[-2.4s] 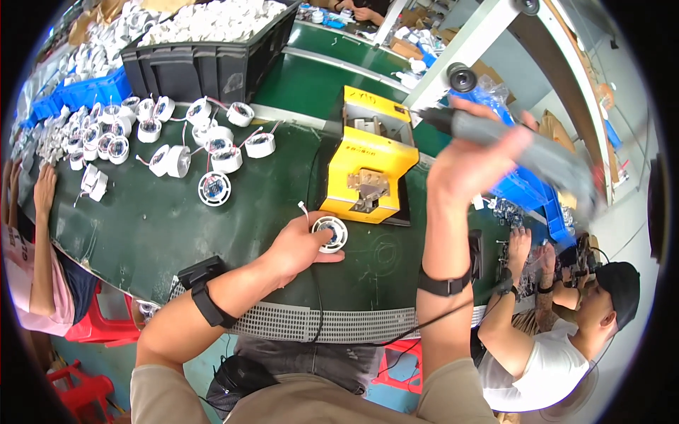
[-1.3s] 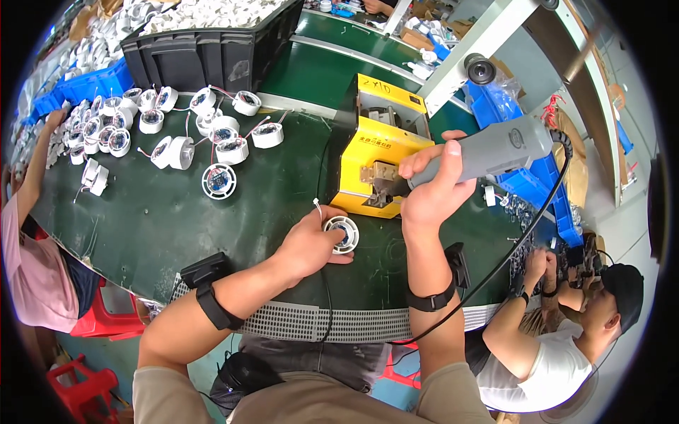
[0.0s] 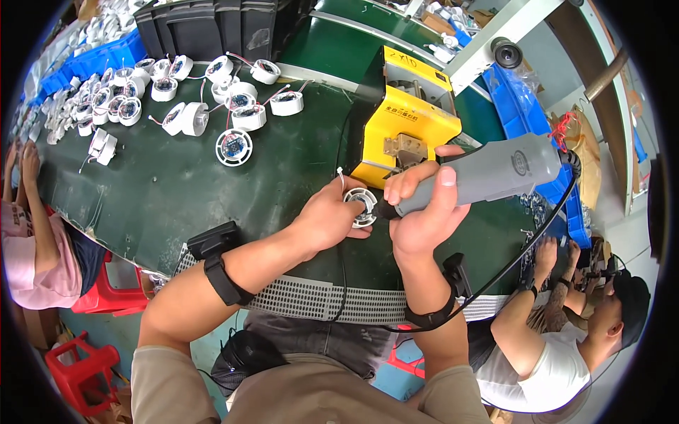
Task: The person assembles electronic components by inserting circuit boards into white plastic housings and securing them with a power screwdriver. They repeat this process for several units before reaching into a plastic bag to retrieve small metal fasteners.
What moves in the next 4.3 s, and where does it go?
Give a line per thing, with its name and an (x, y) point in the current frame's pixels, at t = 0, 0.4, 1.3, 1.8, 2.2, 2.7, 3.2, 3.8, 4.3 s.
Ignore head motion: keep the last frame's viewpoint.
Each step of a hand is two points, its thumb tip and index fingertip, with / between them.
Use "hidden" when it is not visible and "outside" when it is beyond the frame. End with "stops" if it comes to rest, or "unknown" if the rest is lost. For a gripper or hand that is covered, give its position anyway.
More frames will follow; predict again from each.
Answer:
gray power screwdriver: (480, 176) (490, 179) (526, 143) (514, 121) (502, 173) (473, 174) (499, 185) (458, 150) (458, 150)
round white housing with wire: (360, 207) (361, 206) (361, 207) (361, 208) (361, 205) (360, 208) (361, 208) (209, 139) (187, 162)
left hand: (362, 204)/(365, 196) (362, 202)/(365, 195) (361, 201)/(364, 193) (362, 202)/(366, 194) (361, 200)/(365, 193) (363, 201)/(368, 196) (362, 196)/(367, 192) (233, 174)/(234, 132) (263, 227)/(258, 198)
right hand: (449, 169)/(437, 148) (478, 169)/(458, 143) (503, 128)/(485, 114) (482, 109)/(468, 105) (485, 158)/(463, 135) (455, 162)/(436, 143) (421, 163)/(412, 145) (474, 179)/(501, 149) unknown

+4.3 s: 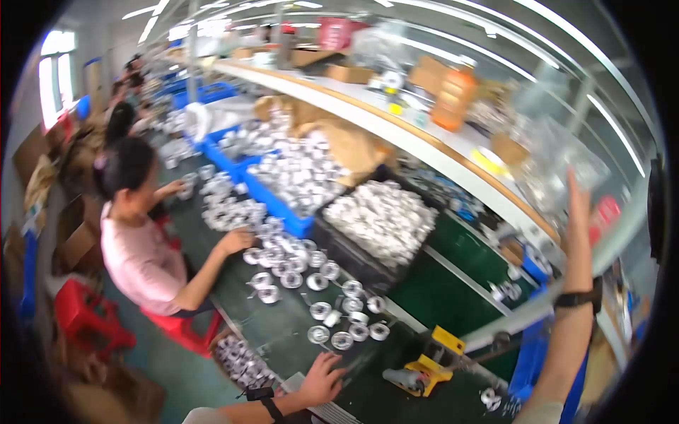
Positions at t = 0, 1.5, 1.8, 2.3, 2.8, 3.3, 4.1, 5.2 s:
clear plastic bag of screws: (557, 170) (510, 372) (485, 414) (468, 401) (466, 400) (460, 409) (466, 400) (463, 384)
left hand: (340, 381)/(345, 370) (454, 398)/(475, 358) (445, 412)/(448, 413) (435, 415)/(438, 411) (432, 416)/(437, 416) (431, 420)/(433, 423) (437, 404)/(439, 423) (441, 394)/(450, 421)
right hand: (567, 172)/(574, 178) (564, 377)/(559, 372) (525, 416)/(520, 410) (497, 388)/(493, 392) (474, 392)/(477, 387) (468, 392)/(458, 397) (479, 383)/(476, 388) (481, 357)/(472, 373)

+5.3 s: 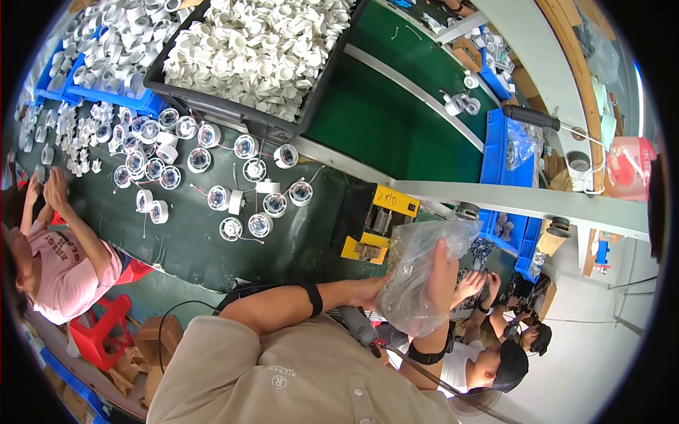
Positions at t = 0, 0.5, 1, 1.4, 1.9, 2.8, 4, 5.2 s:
clear plastic bag of screws: (421, 278) (421, 271) (422, 280) (417, 284) (418, 288) (409, 288) (416, 282) (412, 281)
right hand: (442, 240)/(430, 250) (442, 235)/(431, 243) (444, 261)/(437, 261) (434, 276)/(430, 276) (446, 281)/(443, 274) (431, 270)/(439, 280) (434, 256)/(440, 253) (428, 260)/(435, 257)

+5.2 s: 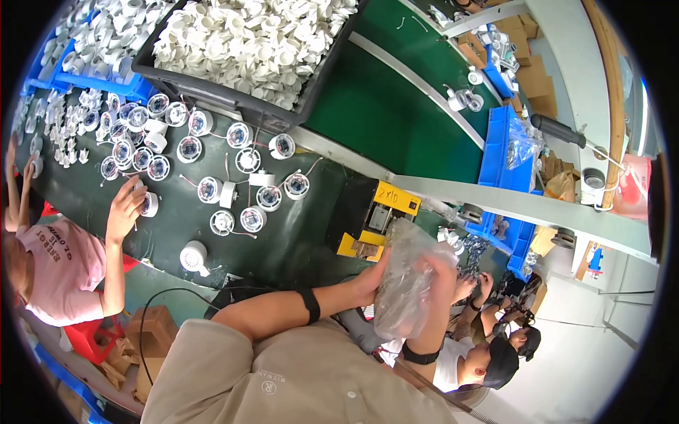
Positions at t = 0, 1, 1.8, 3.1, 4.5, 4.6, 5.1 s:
clear plastic bag of screws: (408, 281) (403, 279) (402, 279) (403, 293) (396, 315) (393, 315) (409, 333)
left hand: (390, 250)/(411, 262) (388, 249)/(406, 261) (386, 249)/(403, 261) (397, 266)/(404, 253) (401, 257)/(401, 255) (395, 260)/(391, 258) (364, 214)/(370, 208)
right hand: (426, 261)/(433, 258) (422, 261)/(429, 259) (422, 258)/(428, 259) (432, 315)/(429, 313) (417, 327)/(419, 328) (410, 326)/(416, 329) (432, 343)/(429, 342)

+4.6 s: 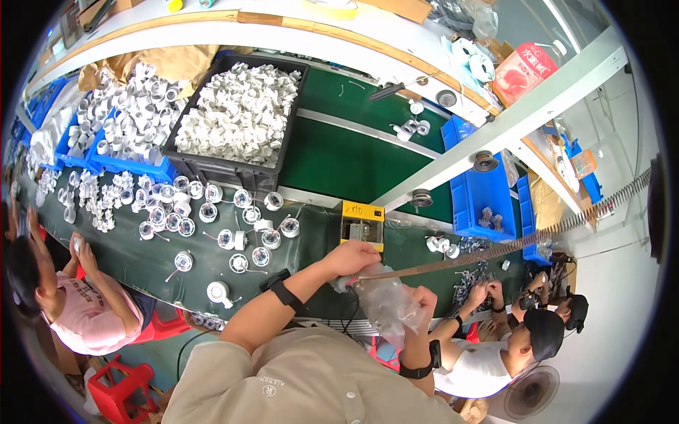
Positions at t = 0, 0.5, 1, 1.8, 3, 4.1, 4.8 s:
clear plastic bag of screws: (390, 303) (405, 309) (517, 74) (433, 19) hidden hidden hidden
white assembled lamp unit: (217, 293) (217, 293) (217, 293) (222, 290) (436, 220) (437, 143) hidden
round white housing with wire: hidden hidden hidden hidden hidden (432, 259) (381, 282)
round white housing with wire: hidden hidden hidden hidden (441, 243) (421, 242) (394, 264)
round white housing with wire: hidden hidden hidden hidden (452, 244) (438, 245) (406, 274)
round white housing with wire: hidden hidden hidden hidden (462, 250) (455, 249) (419, 290)
left hand: (378, 258)/(377, 260) (345, 233)/(348, 227) (367, 223)/(361, 187) (237, 300)/(218, 278) (285, 318)/(298, 314) (192, 313)/(197, 316) (284, 301)/(286, 295)
right hand: (403, 302)/(415, 308) (429, 309)/(432, 315) (603, 64)/(588, 40) outside (421, 222)/(432, 219) (424, 229)/(438, 229) (372, 295)/(385, 280)

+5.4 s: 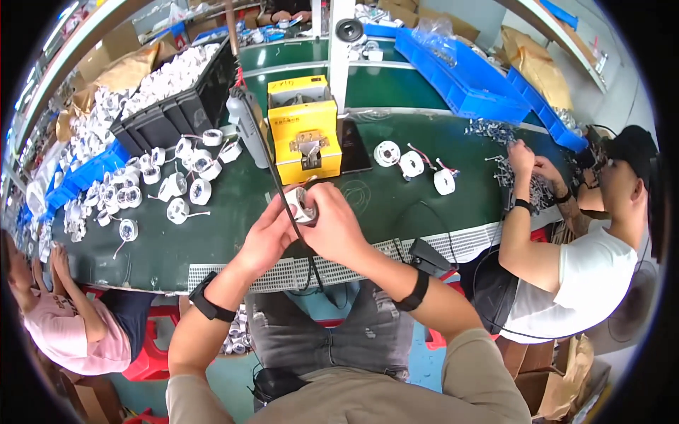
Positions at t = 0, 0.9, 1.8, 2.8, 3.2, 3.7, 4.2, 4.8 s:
gray power screwdriver: (249, 127) (249, 127) (249, 127) (249, 127) (252, 121) (343, 84) (336, 81) (319, 121)
round white housing with wire: (300, 205) (294, 206) (294, 191) (307, 200) (298, 211) (302, 202) stops
left hand: (289, 206)/(300, 190) (286, 180)/(310, 196) (278, 173)/(300, 169) (308, 195)/(314, 181) (295, 194)/(304, 191) stops
right hand: (295, 223)/(311, 201) (321, 209)/(324, 210) (325, 196)/(324, 180) (316, 193)/(314, 181) (242, 159)/(257, 121) (325, 92)/(332, 82) (319, 94)/(326, 87) (304, 136)/(311, 121)

